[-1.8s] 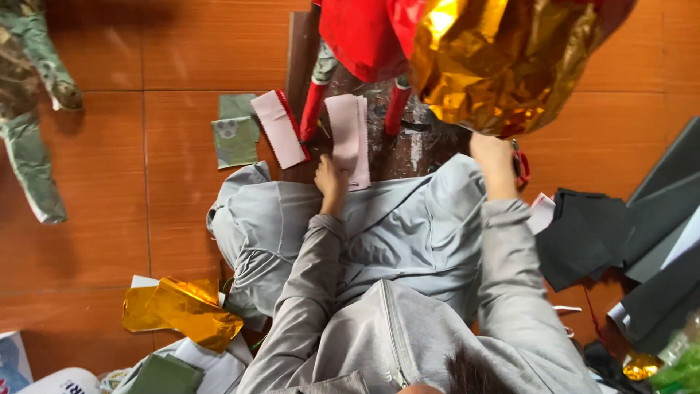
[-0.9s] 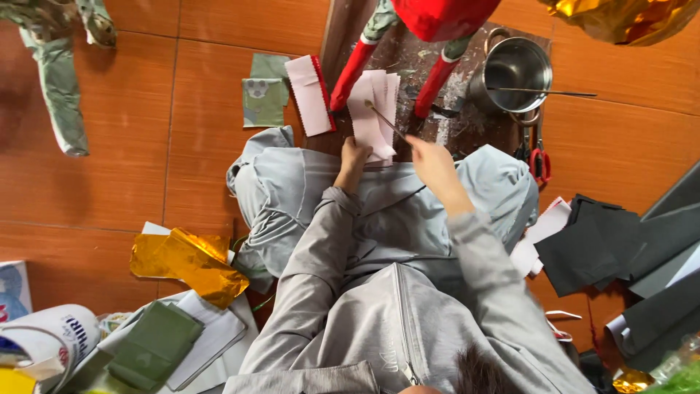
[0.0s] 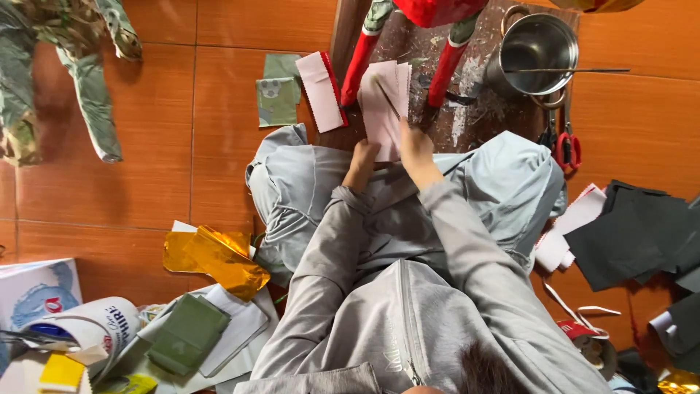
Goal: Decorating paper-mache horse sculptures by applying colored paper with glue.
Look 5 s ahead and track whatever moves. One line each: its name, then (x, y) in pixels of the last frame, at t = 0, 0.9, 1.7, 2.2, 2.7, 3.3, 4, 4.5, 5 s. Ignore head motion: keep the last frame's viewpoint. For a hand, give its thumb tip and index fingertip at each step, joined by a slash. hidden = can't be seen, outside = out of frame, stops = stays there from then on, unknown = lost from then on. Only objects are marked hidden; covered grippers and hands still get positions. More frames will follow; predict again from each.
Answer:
red paper strip with pale backing: (378, 109) (371, 92) (385, 113) (446, 108) outside outside outside outside outside
thin glue stick: (388, 101) (395, 189) (563, 117) stops
left hand: (379, 143)/(382, 142) (367, 113)/(371, 115) (374, 113)/(399, 107) (278, 149)/(291, 76) unknown
right hand: (404, 133)/(402, 122) (429, 190)/(423, 175) (414, 127)/(414, 112) (607, 146)/(598, 134) outside outside outside outside outside

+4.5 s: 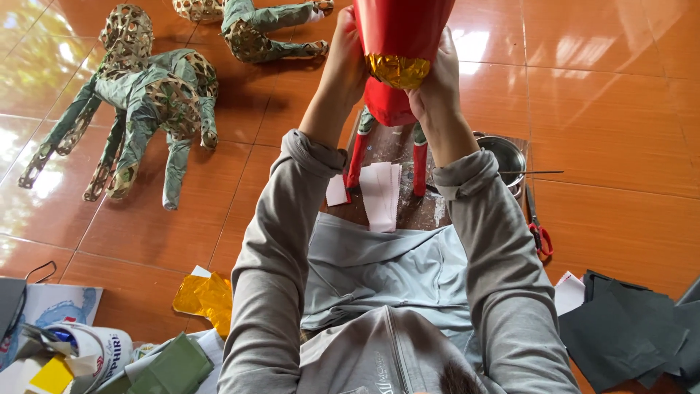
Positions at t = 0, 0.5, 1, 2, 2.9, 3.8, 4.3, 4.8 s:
red paper strip with pale backing: (401, 27) (394, 29) (403, 24) (405, 19) (406, 25) (420, 29) (424, 24) (420, 35)
left hand: (356, 8)/(377, 6) (373, 18)/(385, 15) outside (389, 7)/outside (351, 16)/outside (353, 17)/(420, 5) (359, 26)/(416, 21) (403, 130)/(410, 87)
right hand: (421, 28)/(419, 17) (410, 27)/(404, 17) (441, 25)/outside (419, 34)/(450, 3) (426, 47)/(478, 14) (470, 82)/(491, 39) (437, 94)/(452, 100) (427, 96)/(437, 87)

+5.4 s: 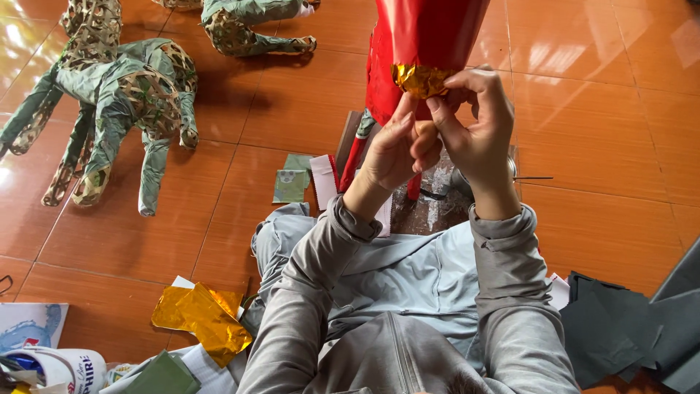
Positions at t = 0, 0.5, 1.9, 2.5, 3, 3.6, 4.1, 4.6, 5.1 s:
left hand: (405, 111)/(423, 79) (402, 108)/(427, 79) (409, 120)/(414, 87) (412, 116)/(416, 85) (419, 118)/(420, 89) (420, 113)/(419, 78) (422, 116)/(425, 88) (419, 108)/(425, 90) (416, 114)/(418, 84)
right hand: (433, 96)/(452, 85) (431, 101)/(464, 77) (431, 108)/(436, 100) (429, 88)/(508, 42) (434, 98)/(500, 52) (430, 80)/(493, 40) (442, 97)/(501, 58) (440, 86)/(510, 42) (439, 82)/(506, 47)

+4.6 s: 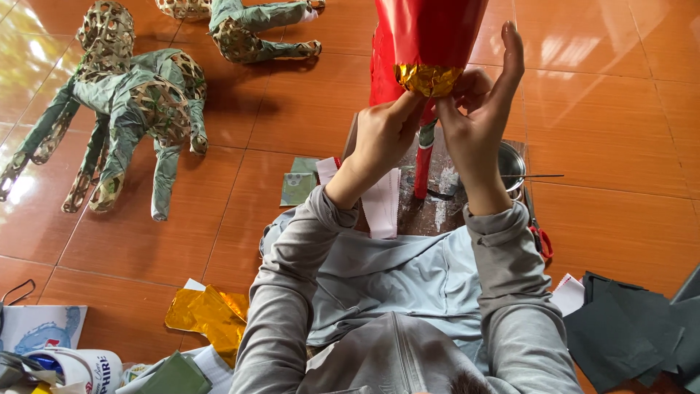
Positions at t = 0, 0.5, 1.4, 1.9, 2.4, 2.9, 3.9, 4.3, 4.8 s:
left hand: (421, 107)/(426, 89) (419, 113)/(419, 84) (412, 115)/(416, 79) (406, 104)/(408, 81) (417, 108)/(407, 82) (421, 94)/(411, 79) (407, 88)/(422, 90) (396, 99)/(404, 104) (398, 76)/(404, 101)
right hand: (441, 84)/(510, 37) (440, 81)/(505, 43) (441, 108)/(477, 74) (442, 199)/(442, 188) (433, 221)/(434, 211) (429, 223)/(429, 212) (425, 224)/(426, 213) stops

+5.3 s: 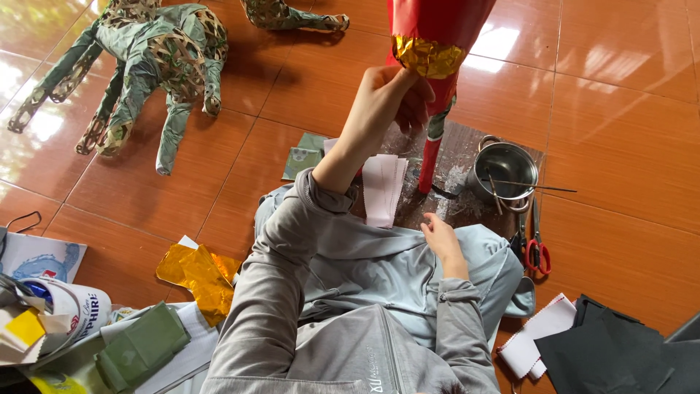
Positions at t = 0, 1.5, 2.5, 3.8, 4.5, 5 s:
left hand: (413, 61)/(423, 96) (444, 120)/(441, 77) (438, 114)/(440, 75) (432, 96)/(430, 86) (416, 97)/(405, 97) (364, 157)/(366, 161)
right hand: (421, 224)/(425, 214) (460, 101)/(469, 78) (460, 83)/(489, 77) (436, 226)/(438, 218) (433, 231)/(435, 222) (435, 239)/(438, 230)

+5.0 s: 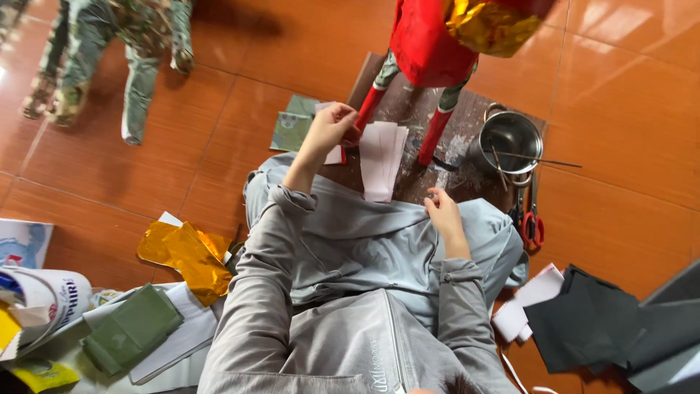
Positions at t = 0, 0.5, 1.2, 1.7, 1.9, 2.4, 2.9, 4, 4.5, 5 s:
red paper-mache horse with gold muzzle: (443, 38) (443, 38) (440, 33) (457, 30) (475, 19) (441, 50) (390, 80) (391, 131) (376, 128) (384, 131)
left hand: (356, 112)/(358, 117) (346, 150)/(346, 149) (359, 147)/(359, 143) (361, 148)/(360, 144) (341, 128)/(342, 125) (347, 125)/(328, 96) (382, 132)/(380, 118) (361, 147)/(374, 159) (354, 133)/(368, 143) (344, 141)/(336, 139)
right hand: (426, 200)/(428, 190) (466, 146)/(471, 126) (456, 116)/(463, 94) (451, 100)/(454, 88) (484, 78)/(488, 59) (558, 65)/(541, 76) unknown

